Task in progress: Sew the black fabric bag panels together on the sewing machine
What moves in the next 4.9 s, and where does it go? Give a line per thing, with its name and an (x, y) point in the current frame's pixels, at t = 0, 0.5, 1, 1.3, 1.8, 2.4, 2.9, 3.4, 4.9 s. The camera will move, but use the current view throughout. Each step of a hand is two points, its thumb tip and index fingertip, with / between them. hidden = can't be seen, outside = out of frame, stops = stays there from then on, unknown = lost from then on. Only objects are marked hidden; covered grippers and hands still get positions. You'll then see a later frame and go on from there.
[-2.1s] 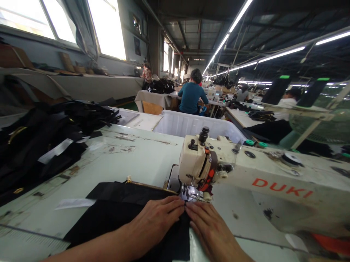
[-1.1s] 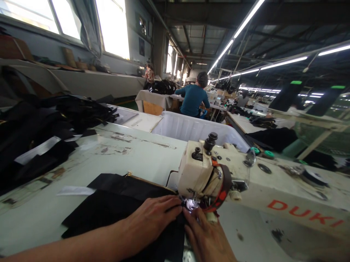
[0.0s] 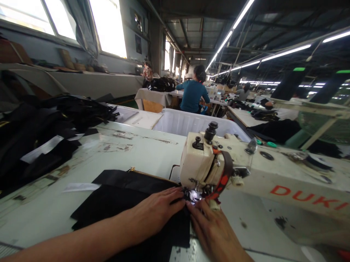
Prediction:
black fabric bag panels with zipper: (133, 200) (137, 202) (136, 209) (136, 208) (137, 208) (137, 208) (135, 206) (136, 202) (137, 203)
left hand: (179, 211)/(192, 206) (183, 230)/(191, 219) (180, 242)/(183, 240) (183, 241)/(188, 242) (183, 247)/(186, 249) (179, 242)/(187, 248) (179, 244)/(183, 250) (178, 235)/(184, 243) (178, 239)/(184, 246)
right hand: (197, 215)/(186, 202) (202, 215)/(190, 205) (199, 234)/(192, 232) outside/(192, 254) outside/(190, 256) (203, 228)/(186, 214) (206, 228)/(187, 211) (210, 219)/(193, 205) (206, 228)/(186, 214)

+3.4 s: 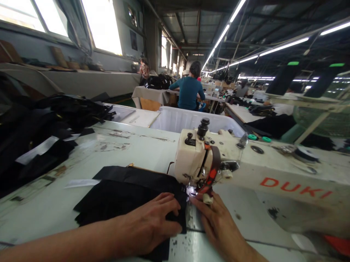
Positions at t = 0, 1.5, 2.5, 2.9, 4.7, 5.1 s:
black fabric bag panels with zipper: (132, 198) (133, 199) (137, 190) (138, 182) (138, 180) (137, 245)
left hand: (174, 228)/(179, 235) (173, 232)/(179, 238) (172, 222)/(177, 229) (175, 211)/(174, 216) (165, 186)/(170, 170) (152, 224)/(151, 203)
right hand: (205, 213)/(188, 200) (201, 221)/(182, 208) (203, 216)/(185, 195) (205, 214)/(188, 197) unknown

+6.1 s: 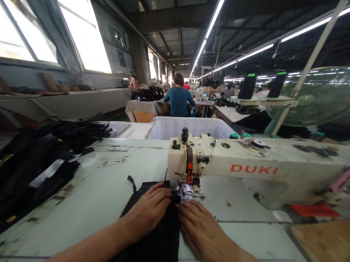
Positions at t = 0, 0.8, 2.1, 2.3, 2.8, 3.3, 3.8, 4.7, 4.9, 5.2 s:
black fabric bag panels with zipper: (153, 226) (153, 220) (157, 215) (159, 214) (152, 243) (152, 247) (151, 249) (154, 248) (154, 253) (155, 252)
left hand: (167, 204)/(174, 204) (171, 208)/(175, 208) (179, 207)/(183, 197) (179, 207)/(184, 196) outside outside outside outside outside outside
right hand: (182, 227)/(173, 214) (181, 224)/(173, 212) (193, 212)/(182, 195) (196, 210)/(184, 195) outside outside outside outside outside outside

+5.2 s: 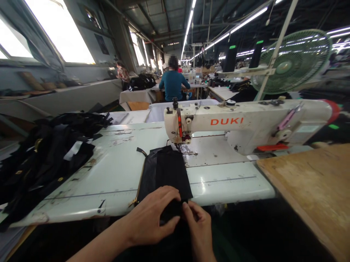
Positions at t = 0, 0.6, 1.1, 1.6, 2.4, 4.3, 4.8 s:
black fabric bag panels with zipper: (163, 178) (164, 176) (163, 177) (163, 177) (161, 178) (160, 164) (158, 161)
left hand: (174, 215)/(180, 203) (179, 197)/(184, 201) (172, 206)/(184, 201) (175, 210)/(187, 201) (178, 205)/(184, 202) (177, 179)/(182, 161) (177, 170)/(181, 155)
right hand: (182, 203)/(179, 211) (182, 202)/(179, 210) (183, 204)/(178, 209) (182, 205)/(177, 212) (190, 205)/(184, 197) unknown

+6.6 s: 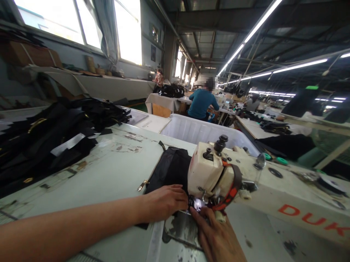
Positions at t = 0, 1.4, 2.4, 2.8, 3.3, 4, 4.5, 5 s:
black fabric bag panels with zipper: (168, 180) (145, 219) (137, 221) (141, 219) (146, 226) (143, 214) stops
left hand: (185, 209)/(189, 213) (170, 237)/(170, 238) (164, 243)/(178, 215) (163, 238)/(187, 213) outside/(202, 239) outside/(198, 249) outside/(199, 247) outside/(198, 244)
right hand: (206, 227)/(190, 209) outside (203, 255)/(202, 234) outside/(174, 237) (171, 260)/(166, 241) outside/(170, 248) outside/(169, 254) outside/(167, 252)

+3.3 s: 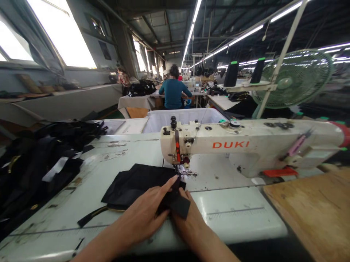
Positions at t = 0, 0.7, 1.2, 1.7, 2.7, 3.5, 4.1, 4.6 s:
black fabric bag panels with zipper: (143, 191) (141, 188) (142, 187) (143, 187) (142, 187) (144, 184) (143, 183) (144, 181)
left hand: (165, 210)/(176, 180) (169, 213)/(180, 189) (169, 211)/(182, 188) (174, 215)/(181, 187) (174, 217)/(178, 180) (177, 208)/(178, 175) (179, 205)/(179, 173) (170, 187)/(175, 176)
right hand: (168, 204)/(162, 196) (175, 208)/(166, 198) (177, 206)/(167, 202) (177, 207)/(166, 202) (191, 188)/(175, 180) (188, 184)/(176, 176) (188, 183)/(177, 173) (190, 182)/(182, 176)

